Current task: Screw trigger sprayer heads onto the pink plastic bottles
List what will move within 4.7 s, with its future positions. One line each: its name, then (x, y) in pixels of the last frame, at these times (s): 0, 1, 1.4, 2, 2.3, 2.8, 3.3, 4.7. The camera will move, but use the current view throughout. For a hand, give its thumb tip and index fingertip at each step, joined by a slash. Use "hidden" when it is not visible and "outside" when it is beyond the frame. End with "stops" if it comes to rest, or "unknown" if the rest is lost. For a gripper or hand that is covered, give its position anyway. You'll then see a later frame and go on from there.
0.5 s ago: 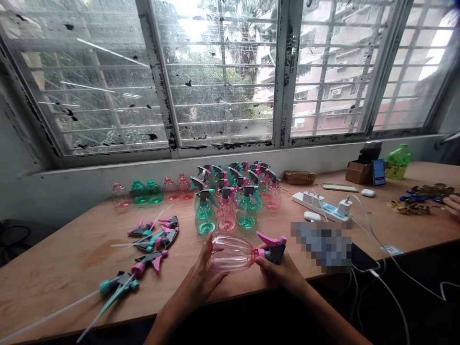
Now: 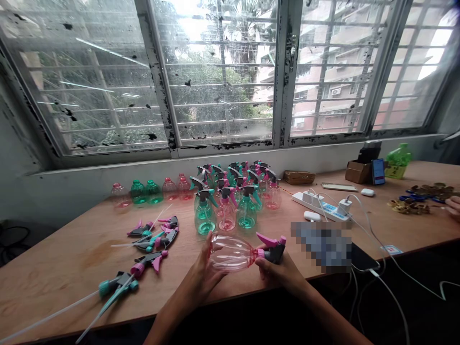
left hand: (225, 270)/(208, 231) (226, 268)/(208, 230) (224, 271)/(211, 232) (224, 269)/(208, 232) (226, 275)/(210, 232) (226, 276)/(211, 233) (226, 275)/(212, 232) (230, 283)/(218, 240)
right hand: (256, 259)/(255, 255) (255, 261)/(253, 254) (258, 257)/(255, 255) (257, 258)/(255, 255) (257, 259)/(256, 256) (255, 261)/(254, 255) (254, 261)/(257, 264) (257, 252)/(268, 276)

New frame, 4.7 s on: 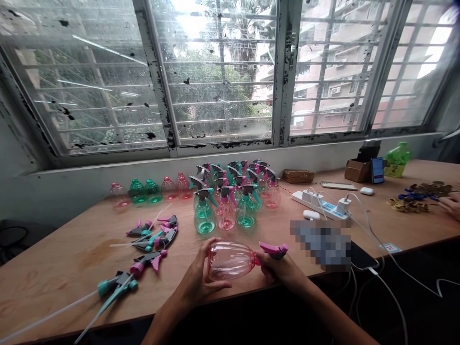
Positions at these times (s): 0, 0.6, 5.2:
pink plastic bottle: (231, 261) (232, 256) (267, 210)
pink and grey trigger sprayer head: (274, 252) (271, 246) (265, 185)
left hand: (229, 282)/(218, 239) (231, 284)/(219, 235) (189, 195)/(186, 191)
right hand: (257, 251)/(267, 274) (258, 255)/(262, 260) unknown

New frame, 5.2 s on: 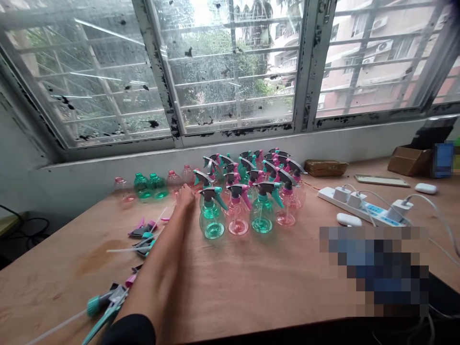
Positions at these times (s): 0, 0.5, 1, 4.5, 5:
pink plastic bottle: (189, 182) (189, 182) (189, 182) (257, 245) (255, 246)
pink and grey trigger sprayer head: (134, 278) (134, 278) (134, 278) (258, 232) (267, 235)

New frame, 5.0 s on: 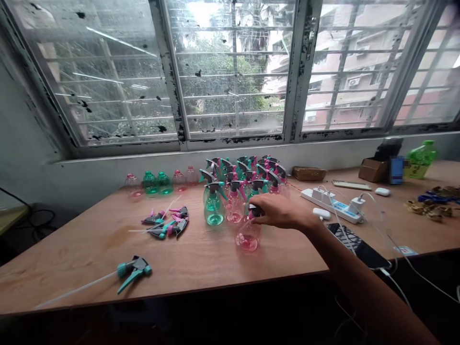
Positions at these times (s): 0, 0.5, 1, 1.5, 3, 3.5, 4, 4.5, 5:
pink plastic bottle: (249, 236) (249, 243) (233, 242) (237, 240) (237, 233) (253, 231) (246, 241) (242, 245) (242, 247)
pink and grey trigger sprayer head: (256, 211) (283, 225) (267, 244) (271, 249) (268, 240) (286, 248) (281, 245) (278, 251) (277, 252)
right hand: (253, 221)/(257, 215) (269, 234)/(268, 226) (257, 241)/(255, 239) (258, 244)/(259, 244) (256, 229)/(259, 235) (276, 232)/(278, 239) (270, 236)/(271, 240) (266, 246)/(268, 247) (266, 249)/(268, 250)

